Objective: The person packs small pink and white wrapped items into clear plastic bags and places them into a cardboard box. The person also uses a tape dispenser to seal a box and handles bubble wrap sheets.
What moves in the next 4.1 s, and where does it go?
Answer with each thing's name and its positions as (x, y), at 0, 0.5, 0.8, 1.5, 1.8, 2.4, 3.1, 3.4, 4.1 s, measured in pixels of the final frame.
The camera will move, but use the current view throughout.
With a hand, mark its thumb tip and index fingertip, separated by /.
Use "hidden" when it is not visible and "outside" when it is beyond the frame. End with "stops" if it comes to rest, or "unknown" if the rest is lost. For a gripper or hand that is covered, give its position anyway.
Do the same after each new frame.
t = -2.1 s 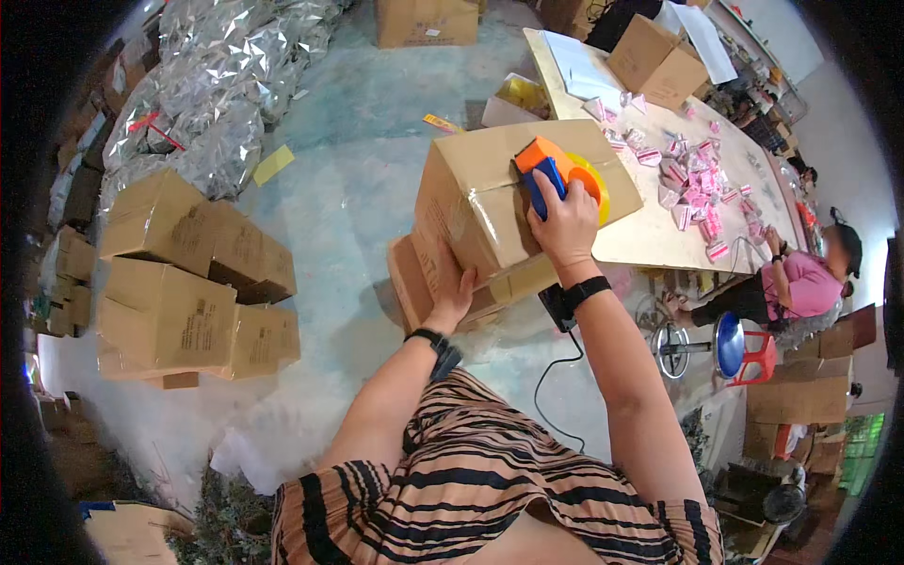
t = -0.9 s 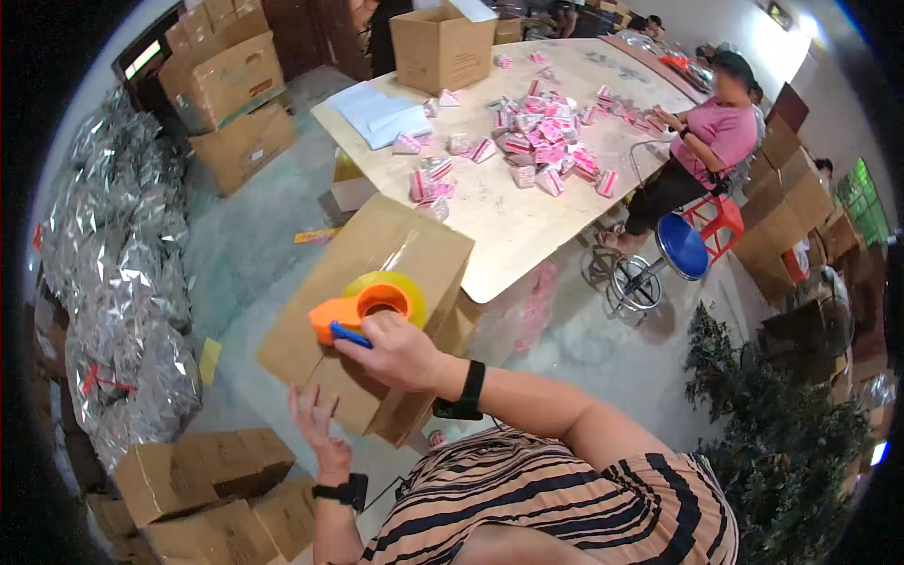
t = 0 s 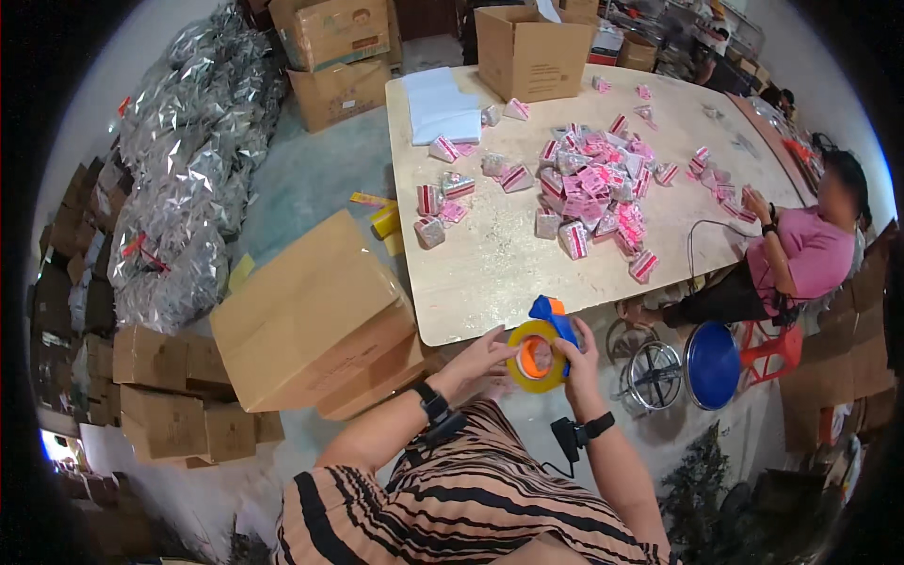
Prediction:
orange and blue tape dispenser with yellow tape: (538, 350) (478, 305) (452, 290) (452, 273) stops
bunch of pink cake-slice ornaments with tags: (517, 178) (517, 178) (517, 178) (527, 168) (507, 185) (512, 238) (445, 228) (435, 227) (475, 210)
pink and white cake-slice ornament: (494, 165) (494, 165) (494, 165) (494, 165) (494, 165) (494, 165) (491, 170) (502, 167) (635, 153)
left hand: (516, 348)/(511, 336) (468, 303)/(462, 290) (440, 287)/(431, 273) (554, 263)/(547, 252) (534, 288)/(530, 285) (476, 218)/(488, 216) (426, 228)/(431, 232) (419, 225)/(426, 227) (441, 185)/(448, 188)
right hand: (557, 340)/(572, 319) (493, 300)/(501, 286) (535, 303)/(535, 301) (509, 188)/(509, 181) (508, 185)/(508, 174) (536, 241)/(508, 223) (491, 181)/(486, 168) (507, 181)/(508, 157) (627, 159)/(631, 150)

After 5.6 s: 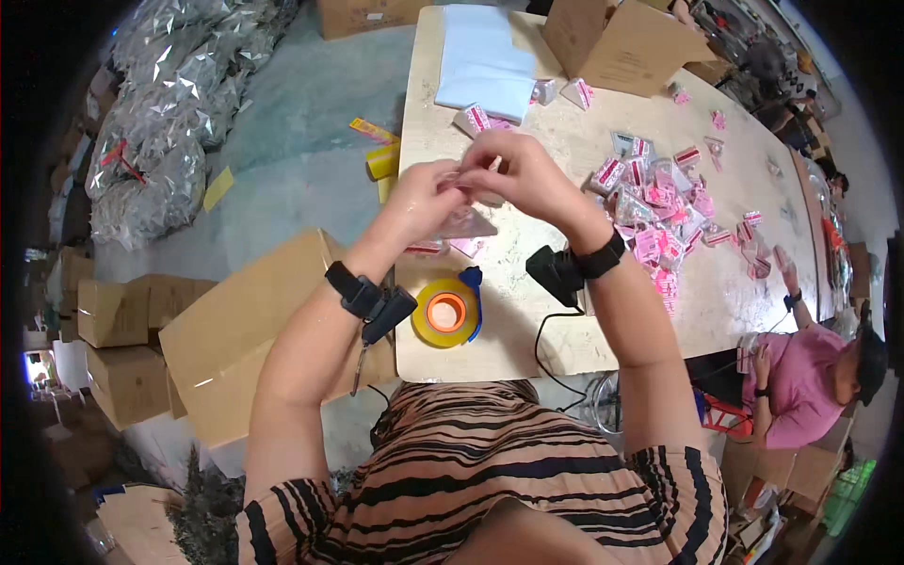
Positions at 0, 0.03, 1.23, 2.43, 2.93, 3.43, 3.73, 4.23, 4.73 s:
bunch of pink cake-slice ornaments with tags: (463, 215) (460, 218) (414, 217) (409, 202) (412, 207) (413, 205) (405, 201) (409, 204) (413, 205)
left hand: (466, 189)/(469, 174) (461, 186)/(465, 172) (406, 192)/(406, 189) (404, 192)/(402, 184) (404, 191)/(401, 185) (402, 187)/(405, 186) (400, 187)/(401, 184) (403, 189)/(405, 188) (402, 186)/(408, 187)

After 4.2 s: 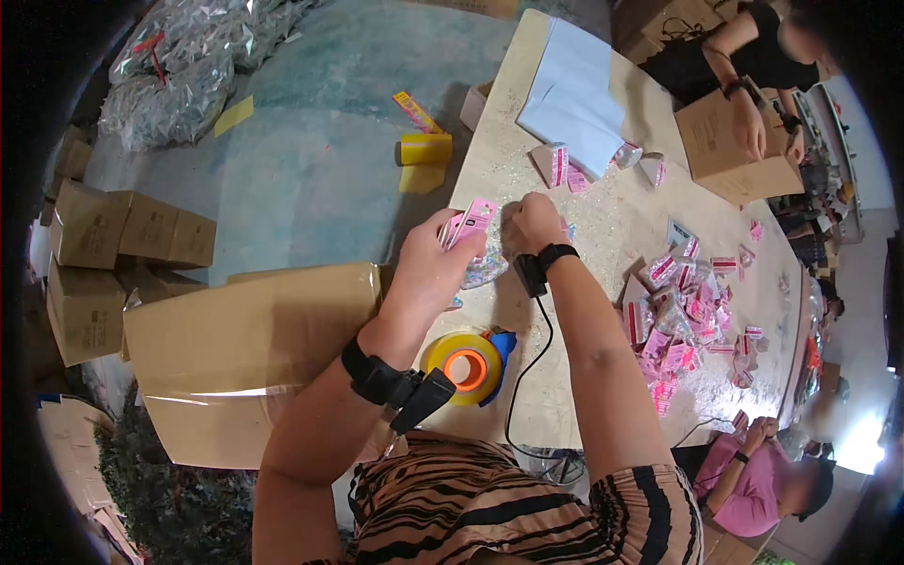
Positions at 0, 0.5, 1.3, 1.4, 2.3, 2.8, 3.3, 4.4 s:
bunch of pink cake-slice ornaments with tags: (479, 254) (483, 258) (485, 258) (479, 259) (446, 239) (469, 242) (483, 255) (481, 272)
left hand: (480, 237)/(477, 230) (479, 232)/(483, 232) (488, 235)/(484, 231) (476, 228)/(472, 227) (412, 173)/(427, 200) (432, 183)/(454, 196) (460, 216)/(479, 225) (482, 274)/(483, 264)
right hand: (520, 210)/(523, 210) (531, 216)/(533, 212) (550, 229)/(552, 229) (573, 251)/(574, 250) (729, 384)/(726, 386) (721, 321)/(723, 310) (561, 183)/(576, 190) (617, 165)/(646, 148)

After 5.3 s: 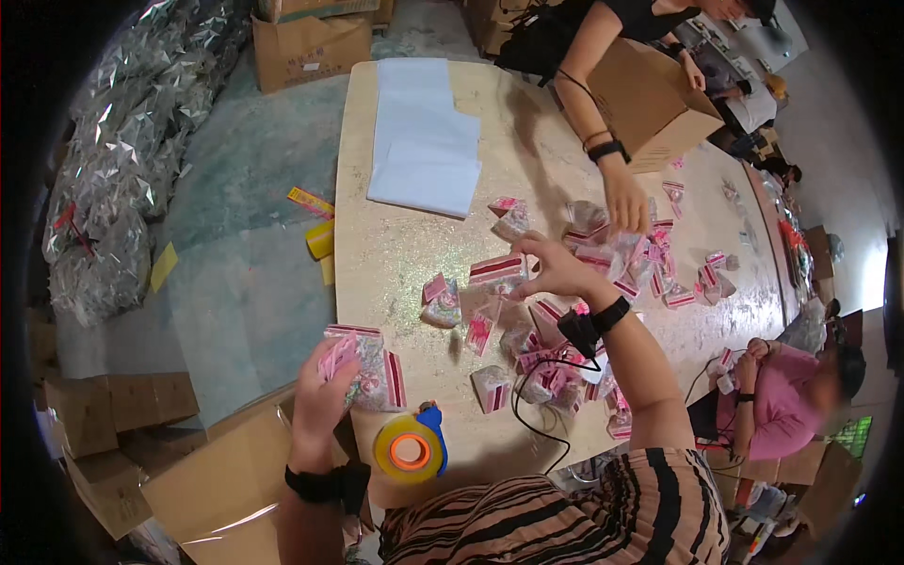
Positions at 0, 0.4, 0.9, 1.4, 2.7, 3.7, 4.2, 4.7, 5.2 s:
bunch of pink cake-slice ornaments with tags: (362, 367) (365, 368) (371, 368) (374, 371) (492, 492) (619, 539) (630, 535) (624, 535) (552, 547)
pink and white cake-slice ornament: (499, 273) (482, 231) (495, 460) (504, 451) (504, 451) hidden hidden hidden hidden
pink and white cake-slice ornament: (511, 219) (511, 214) (483, 406) (485, 412) hidden hidden hidden hidden hidden
left hand: (355, 365)/(356, 346) (354, 359)/(353, 337) (364, 350)/(361, 335) (364, 347)/(359, 328) (498, 456)/(484, 443) (628, 545)/(629, 511) (642, 527)/(647, 509) (632, 521)/(640, 508) (556, 506)/(559, 495)
right hand: (519, 296)/(513, 252) (489, 237)/(497, 211) (530, 467)/(498, 434) (500, 418)/(484, 387) (518, 481)/(538, 462) (642, 518)/(648, 524) (650, 519)/(658, 521) (645, 523)/(655, 524) (556, 533)/(563, 526)

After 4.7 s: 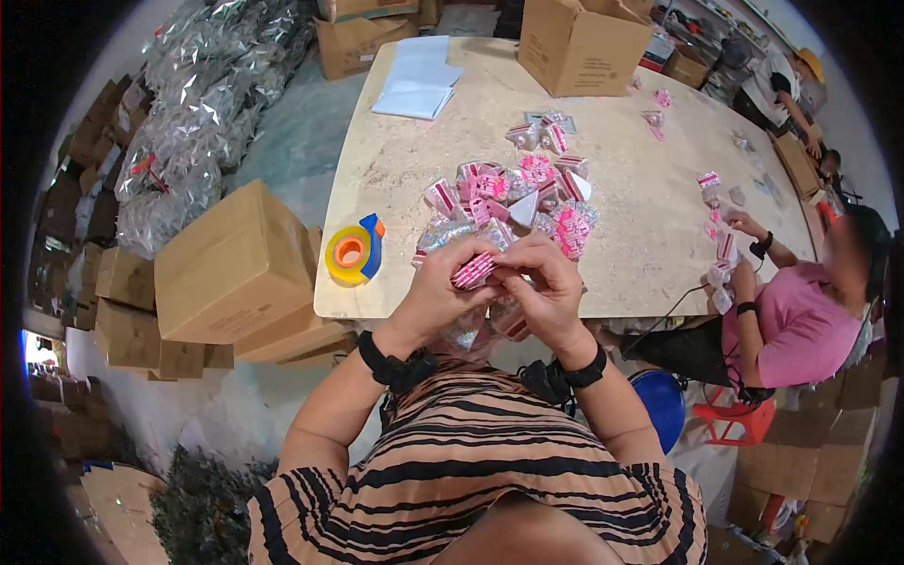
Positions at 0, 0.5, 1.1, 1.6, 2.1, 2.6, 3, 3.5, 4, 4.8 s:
bunch of pink cake-slice ornaments with tags: (473, 287) (431, 353) (410, 316) (406, 300) (439, 280) (452, 308) (442, 341) (438, 332) (407, 326) (413, 274)
pink and white cake-slice ornament: hidden (433, 260) (433, 260) (433, 260) (433, 260) (433, 260) (433, 260) (433, 260) (430, 261) (619, 245)
left hand: (497, 288)/(498, 258) (444, 300)/(453, 295) (394, 297)/(396, 305) (382, 273)/(388, 285) (449, 273)/(446, 253) (468, 296)/(471, 281) (460, 306)/(464, 299) (435, 303)/(441, 293) (396, 305)/(403, 299) (393, 230)/(405, 250)
right hand: (501, 275)/(501, 260) (433, 326)/(421, 282) (417, 251)/(415, 238) (428, 198)/(433, 197) (445, 252)/(441, 243) (473, 289)/(474, 279) (459, 326)/(436, 279) (420, 329)/(411, 284) (431, 284)/(436, 249) (617, 250)/(627, 239)

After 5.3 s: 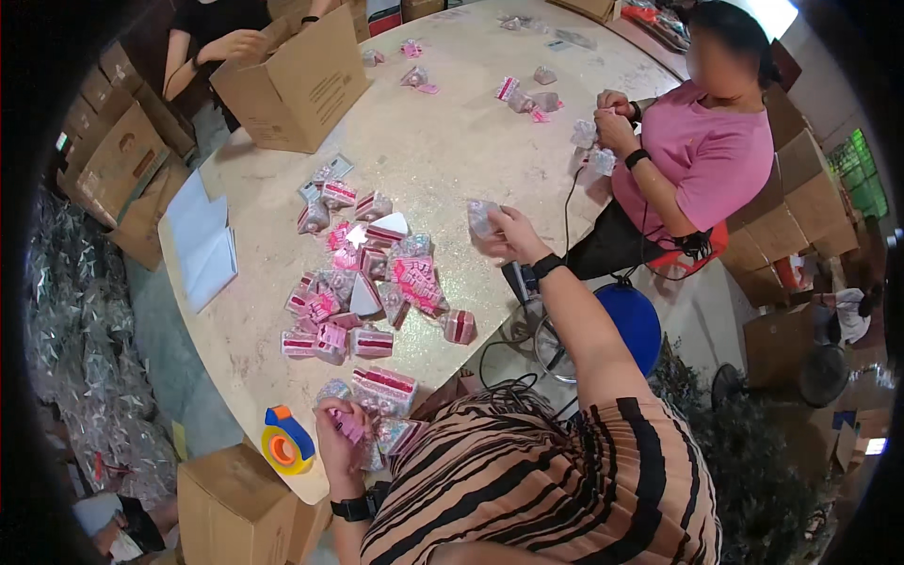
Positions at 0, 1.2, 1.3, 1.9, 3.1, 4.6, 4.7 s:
bunch of pink cake-slice ornaments with tags: (371, 412) (379, 375) (379, 374) (382, 377) (349, 390) (380, 407) (379, 407)
pink and white cake-slice ornament: (484, 220) (493, 197) stops
left hand: (312, 405)/(341, 409) (352, 370)/(350, 373) (352, 369)/(350, 370) (360, 358)/(370, 351) (374, 373)/(354, 368) (373, 374)/(369, 363) (373, 374)/(368, 362)
right hand: (490, 214)/(490, 216) (540, 185)/(539, 188) (539, 185)/(537, 189) (505, 210)/(508, 203) (393, 357)/(388, 353) (371, 379)/(361, 374) (372, 379)/(362, 375)

